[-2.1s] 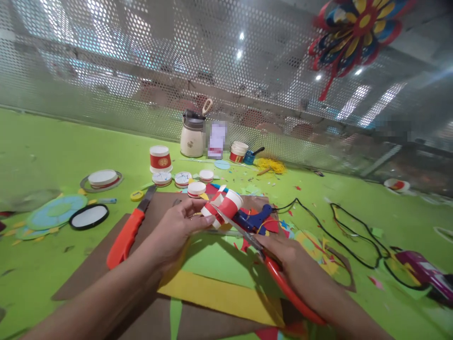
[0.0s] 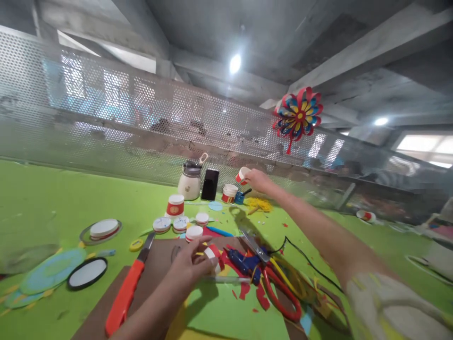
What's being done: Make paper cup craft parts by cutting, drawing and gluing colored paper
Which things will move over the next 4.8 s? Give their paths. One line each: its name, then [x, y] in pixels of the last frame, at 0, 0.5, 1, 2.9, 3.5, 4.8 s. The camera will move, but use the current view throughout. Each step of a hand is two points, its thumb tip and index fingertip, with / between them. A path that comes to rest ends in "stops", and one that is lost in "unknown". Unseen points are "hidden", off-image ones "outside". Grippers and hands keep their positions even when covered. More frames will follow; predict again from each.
red and white paper cup upper section: [242, 176] [229, 190] [227, 190] [234, 194] stops
plain paper cup base: [213, 258] [215, 263] [213, 255] hidden [174, 233] [179, 230]
right hand: [244, 183]/[243, 179] [230, 190]/[230, 187] [227, 188]/[228, 185] [263, 238]/[259, 241] [266, 240]/[262, 243] [265, 245]/[261, 240]

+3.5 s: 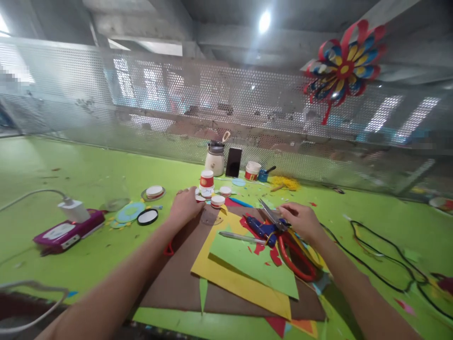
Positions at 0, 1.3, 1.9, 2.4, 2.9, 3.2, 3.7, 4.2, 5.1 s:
plain paper cup base: [199, 197] [203, 196] [203, 196] [203, 194] [181, 174] [176, 184] [176, 185] [173, 178] [171, 186]
left hand: [204, 201]/[199, 194] [205, 198]/[201, 193] [205, 198]/[201, 195] [204, 199]/[200, 198] [186, 177]/[179, 181] [177, 188]/[174, 189] [179, 189]/[176, 187] [179, 181]/[170, 176] [175, 188]/[169, 180]
right hand: [280, 209]/[277, 212] [280, 215]/[278, 210] [281, 213]/[279, 209] [281, 213]/[279, 209] [280, 214]/[278, 210] [280, 215]/[277, 210] [281, 215]/[278, 210] [285, 206]/[283, 205] [272, 215]/[269, 216]

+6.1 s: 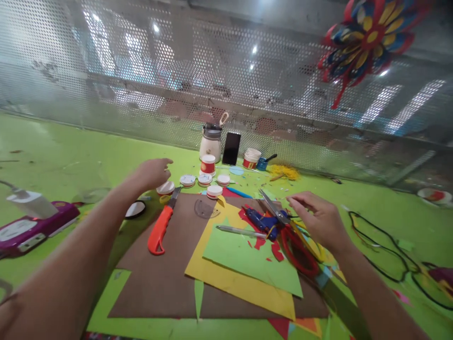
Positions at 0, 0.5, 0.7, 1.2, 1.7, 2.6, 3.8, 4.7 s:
paper cup base with yellow petals: [214, 192] [217, 190] [216, 191] [216, 188] [235, 208] [245, 223] [245, 227] [241, 221]
left hand: [172, 171]/[173, 166] [223, 193]/[213, 186] [220, 193]/[211, 188] [221, 191]/[214, 185] [234, 219]/[234, 184] [241, 221]/[243, 224] [241, 229]/[237, 227] [238, 222]/[237, 217]
right hand: [292, 202]/[287, 202] [285, 210]/[282, 208] [287, 207]/[284, 205] [287, 204]/[283, 203] [262, 217]/[255, 212] [256, 217]/[247, 223] [252, 224]/[244, 218] [263, 215]/[255, 213]

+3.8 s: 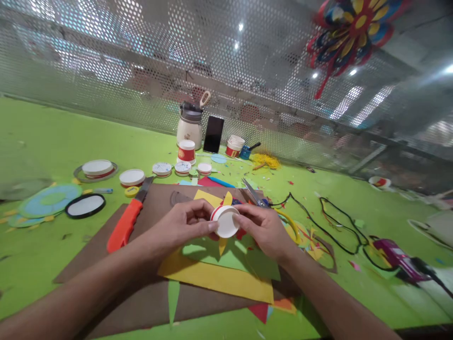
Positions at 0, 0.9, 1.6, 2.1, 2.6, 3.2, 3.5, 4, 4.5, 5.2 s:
left hand: [222, 225]/[218, 223] [219, 218]/[218, 212] [219, 217]/[220, 210] [221, 220]/[224, 213] [221, 220]/[225, 214] [218, 218]/[225, 212] [219, 220]/[226, 211] [219, 222]/[224, 218] stops
right hand: [234, 219]/[226, 212] [246, 209]/[237, 207] [242, 216]/[234, 208] [235, 226]/[231, 228] [229, 231]/[225, 226] [234, 229]/[226, 227] [230, 234]/[225, 223] [231, 233]/[225, 224] [231, 237]/[228, 224] [239, 234]/[235, 215]

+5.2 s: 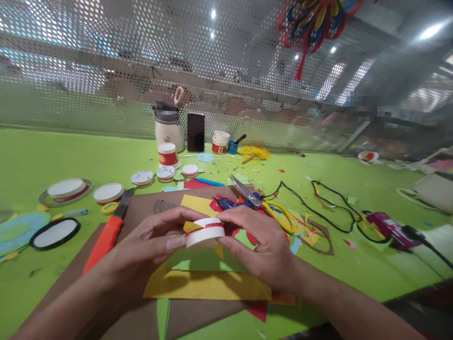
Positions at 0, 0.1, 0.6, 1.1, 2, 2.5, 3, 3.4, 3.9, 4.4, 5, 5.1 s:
paper cup base with yellow petals: [205, 232] [204, 236] [204, 245] [207, 232] [200, 230] [199, 230] [202, 235] [205, 233] [210, 228] stops
left hand: [190, 240]/[205, 223] [187, 241]/[206, 223] [193, 232]/[211, 217] [202, 224]/[212, 211] [209, 244]/[203, 223] [209, 241]/[198, 222] unknown
right hand: [222, 242]/[216, 221] [223, 244]/[215, 224] [222, 244]/[212, 226] [205, 263]/[212, 214] [214, 251]/[205, 216] [210, 234]/[209, 231] [212, 233]/[203, 231] [217, 227]/[211, 216] [200, 249]/[218, 213] [199, 251]/[218, 211] stops

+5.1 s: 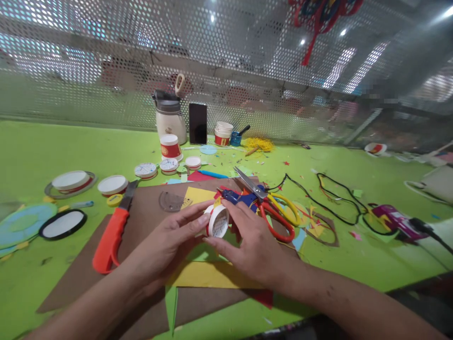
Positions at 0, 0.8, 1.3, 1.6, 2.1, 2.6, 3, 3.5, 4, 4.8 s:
paper cup base with yellow petals: [217, 220] [218, 221] [218, 220] [218, 220] [218, 221] [218, 221] [217, 221] [212, 227] [211, 228] [208, 231]
left hand: [214, 218]/[219, 199] [212, 218]/[219, 199] [211, 217]/[219, 204] [210, 215]/[219, 202] [210, 217]/[218, 204] [212, 216]/[219, 206] [207, 215]/[217, 204] [202, 210]/[213, 204] [197, 204]/[217, 207] [206, 233]/[210, 198]
right hand: [208, 241]/[219, 203] [211, 239]/[219, 206] [210, 238]/[218, 212] [211, 239]/[217, 212] [210, 239]/[216, 214] [210, 239]/[216, 215] [211, 238]/[218, 209] [220, 221]/[216, 221] [219, 224]/[218, 224] [216, 230]/[219, 228]

